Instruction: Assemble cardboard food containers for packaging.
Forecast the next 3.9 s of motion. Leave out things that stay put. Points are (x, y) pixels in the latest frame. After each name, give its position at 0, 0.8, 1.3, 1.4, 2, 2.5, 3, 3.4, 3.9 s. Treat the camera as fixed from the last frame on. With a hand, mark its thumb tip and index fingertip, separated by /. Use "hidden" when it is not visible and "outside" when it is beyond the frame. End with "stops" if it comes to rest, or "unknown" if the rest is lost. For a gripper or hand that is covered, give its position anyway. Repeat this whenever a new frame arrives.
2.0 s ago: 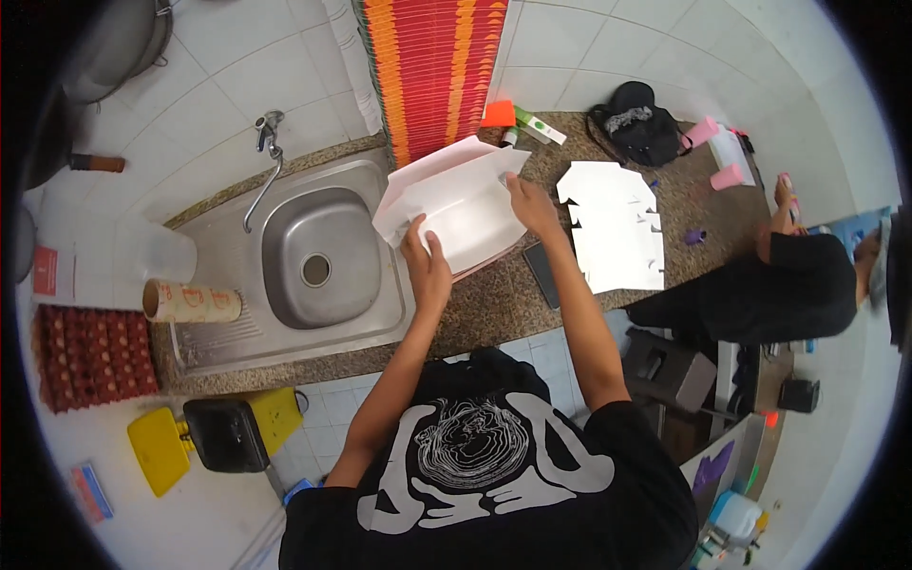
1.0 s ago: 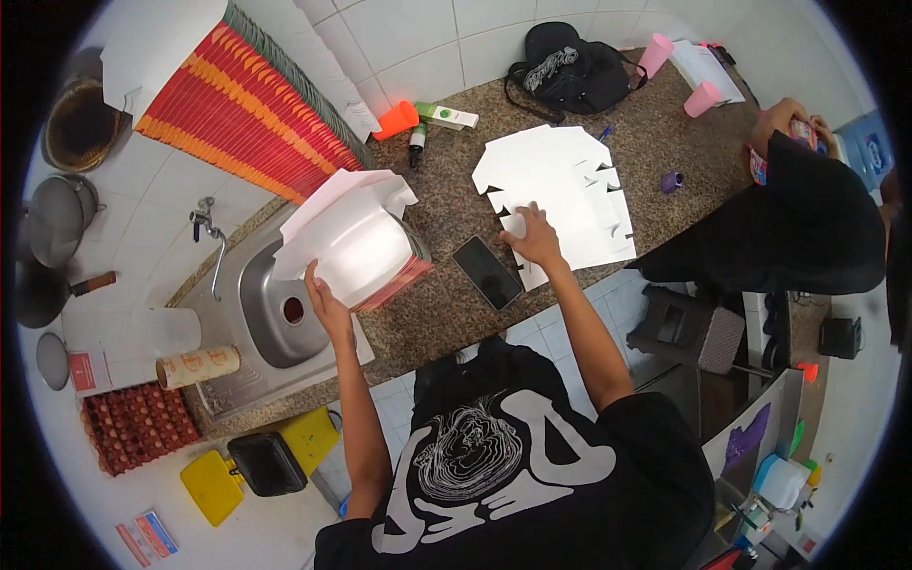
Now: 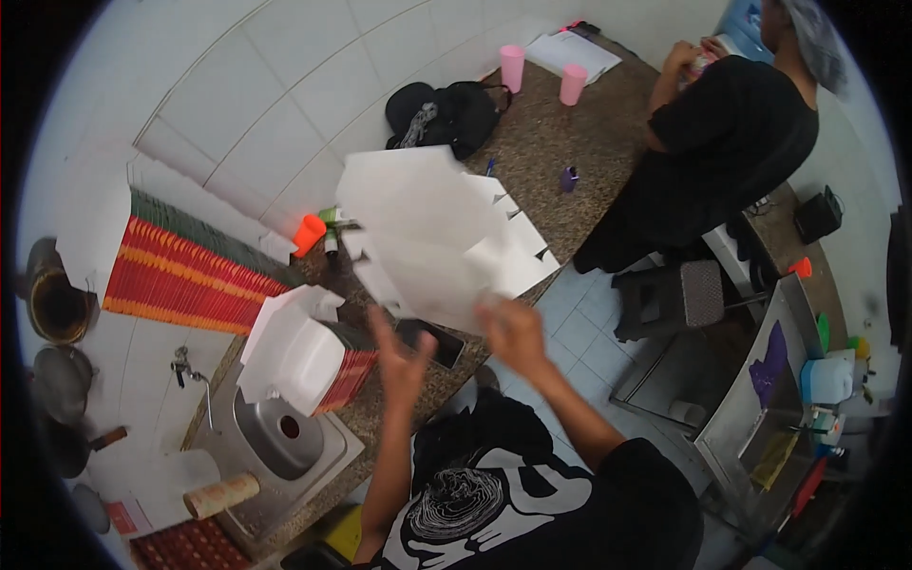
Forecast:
red and green cardboard food box, white inside: (425, 239) (401, 289) (421, 280) (418, 297) (442, 419) (405, 425) (369, 427) (411, 460) (439, 438)
left hand: (430, 335)/(375, 308) (451, 308)/(454, 302) (446, 322)/(465, 313) (461, 327)/(478, 318) (429, 424)/(426, 401) (387, 417)/(368, 386) (364, 461)/(365, 457) (419, 460)/(421, 454) (436, 426)/(454, 424)
right hand: (484, 314)/(478, 301) (482, 332)/(480, 304) (477, 345)/(478, 320) (484, 342)/(487, 318) (452, 433)/(438, 418) (416, 453)/(400, 416) (428, 379)/(427, 346) (394, 426)/(386, 416) (432, 414)/(415, 404)

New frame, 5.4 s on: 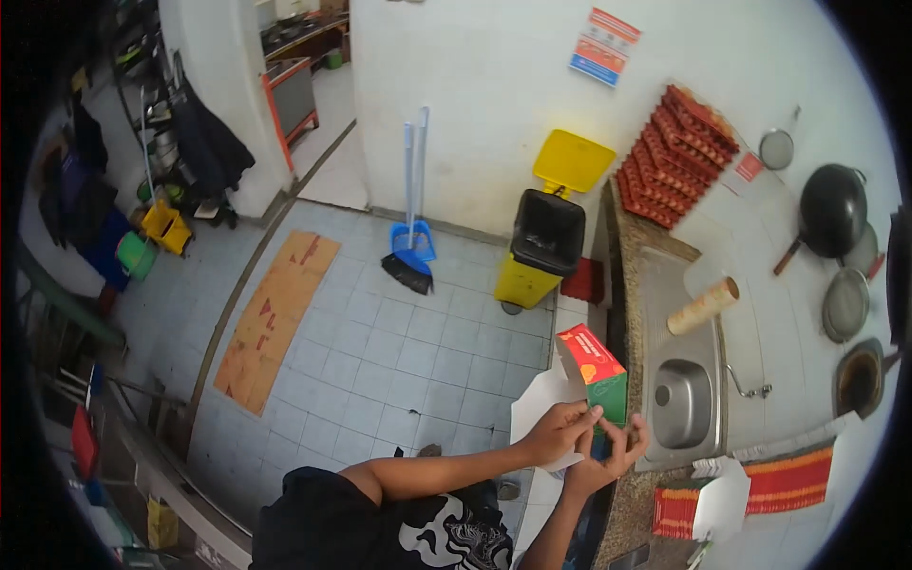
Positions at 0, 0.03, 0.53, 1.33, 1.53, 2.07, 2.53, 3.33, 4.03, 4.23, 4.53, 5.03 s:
red and green cardboard food box, white inside: (577, 388) (571, 386) (553, 475) (678, 476) (686, 493) (734, 522) (748, 505) (665, 537) (697, 512) (704, 504) (713, 497) (715, 501)
left hand: (592, 411)/(596, 427) (586, 410)/(590, 425) (513, 440)/(556, 409) (651, 461)/(663, 422) (681, 485)/(688, 449) (709, 490)/(717, 461) (736, 489)/(737, 482) (680, 494)/(694, 492) (681, 494)/(688, 491) (684, 491)/(690, 487) stops
right hand: (584, 428)/(594, 426) (579, 424)/(591, 421) (579, 442)/(588, 408) (686, 504)/(680, 497) (692, 514)/(685, 504) (695, 551)/(710, 554) (707, 539)/(721, 540) (682, 547)/(678, 553) (695, 528)/(697, 533) (695, 530)/(702, 533) (706, 514)/(714, 520) (686, 495)/(686, 499)

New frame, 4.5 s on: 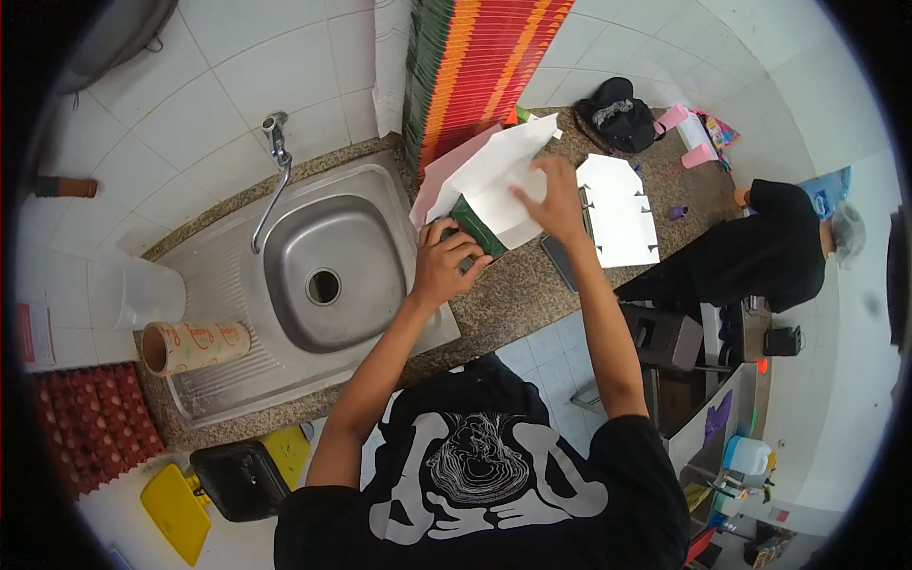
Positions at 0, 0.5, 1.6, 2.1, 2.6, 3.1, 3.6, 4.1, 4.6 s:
red and green cardboard food box, white inside: (618, 211) (618, 211) (618, 211) (618, 211) (612, 211) (650, 198) (612, 269) (602, 361) (477, 527)
left hand: (484, 261)/(476, 254) (488, 267)/(478, 258) (508, 254)/(469, 218) (493, 258)/(458, 221) (481, 264)/(441, 235) (608, 269)/(592, 248) (566, 331)/(537, 301) (548, 397)/(530, 381) (477, 473)/(471, 473)
right hand: (521, 199)/(530, 180) (499, 266)/(503, 258) (539, 151)/(539, 157) (530, 164)/(523, 170) (571, 235)/(583, 220) (620, 245)/(619, 245) (623, 310)/(619, 300) (586, 427)/(579, 386) (523, 479)/(511, 472)

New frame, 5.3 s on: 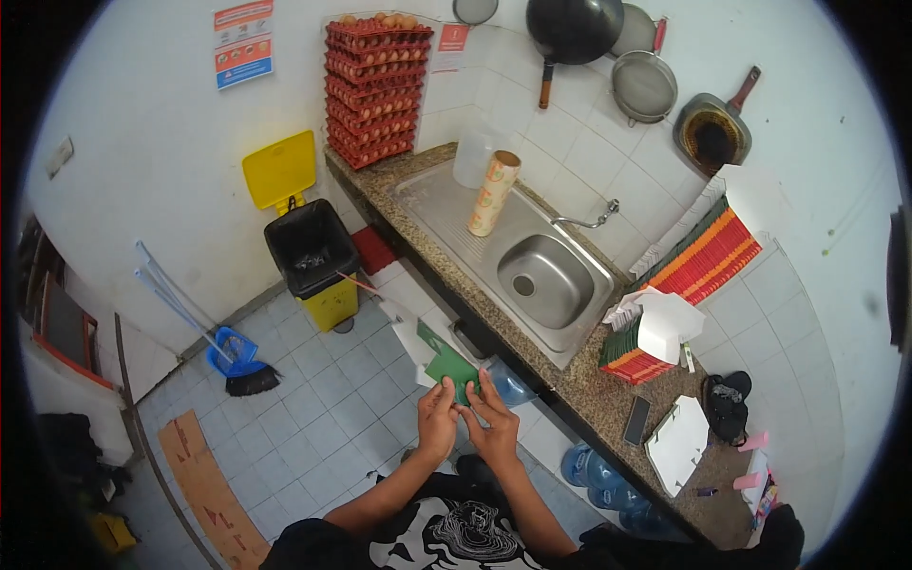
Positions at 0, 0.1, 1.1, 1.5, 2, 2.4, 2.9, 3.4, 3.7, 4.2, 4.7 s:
red and green cardboard food box, white inside: (435, 353) (433, 355) (496, 432) (489, 424) (505, 418) (540, 404) (553, 386) (552, 420) (526, 461) (515, 463) (542, 446)
left hand: (444, 380)/(462, 379) (451, 384)/(467, 381) (479, 413)/(492, 400) (478, 408)/(495, 388) (484, 406)/(495, 384) (518, 390)/(536, 369) (516, 362)/(524, 352) (502, 433)/(508, 422) (503, 461)/(501, 463) (499, 450)/(495, 464) (531, 423)/(530, 431)
right hand: (460, 408)/(470, 383) (464, 411)/(471, 387) (499, 422)/(501, 405) (490, 417)/(493, 407) (505, 413)/(509, 404) (534, 394)/(538, 385) (540, 420)/(561, 393) (581, 429)/(585, 413) (553, 439)/(554, 432) (520, 452)/(523, 437) (539, 415)/(533, 409)

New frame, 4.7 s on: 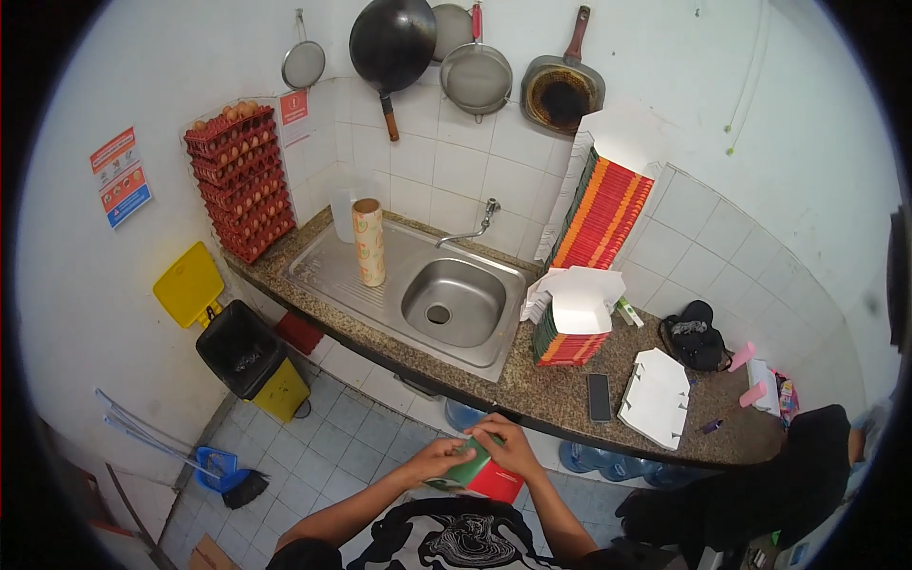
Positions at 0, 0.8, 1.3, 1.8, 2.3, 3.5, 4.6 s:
red and green cardboard food box, white inside: (477, 470) (425, 430) (399, 426) (433, 410) (516, 449) (516, 370) (597, 333)
left hand: (470, 448)/(476, 455) (415, 429)/(427, 427) (406, 438)/(427, 443) (437, 430)/(452, 442) (452, 456)/(488, 433) (466, 417)/(445, 359) (546, 353)/(553, 327)
right hand: (474, 439)/(466, 434) (442, 462)/(442, 440) (432, 454)/(428, 443) (453, 438)/(462, 428) (517, 393)/(504, 376) (528, 444)/(572, 387) (613, 328)/(614, 326)

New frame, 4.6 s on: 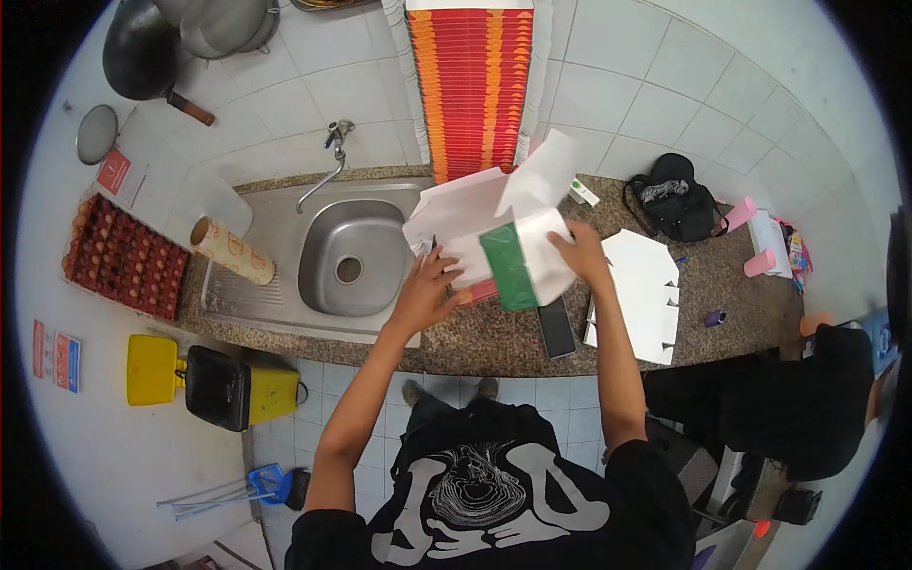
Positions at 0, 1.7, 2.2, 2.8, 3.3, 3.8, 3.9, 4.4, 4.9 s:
red and green cardboard food box, white inside: (527, 249) (494, 226) (487, 230) (479, 234) (477, 228) stops
red and green cardboard food box, white inside: (641, 295) (641, 295) (641, 295) (641, 295) (636, 296) (643, 280) (659, 266) (527, 322) (396, 352)
left hand: (460, 303)/(459, 267) (463, 292)/(453, 252) (469, 271)/(439, 237) (464, 272)/(435, 238) (465, 281)/(431, 238) (512, 323)/(509, 300) (560, 334)/(561, 308) (468, 356)/(466, 341) (357, 370)/(358, 360)
right hand: (550, 236)/(552, 229) (460, 254)/(469, 254) (535, 200)/(539, 208) (526, 214)/(527, 215) (586, 309)/(610, 300) (644, 305)/(643, 306) (636, 313)/(637, 314) (585, 369)/(582, 365) (427, 400)/(398, 368)

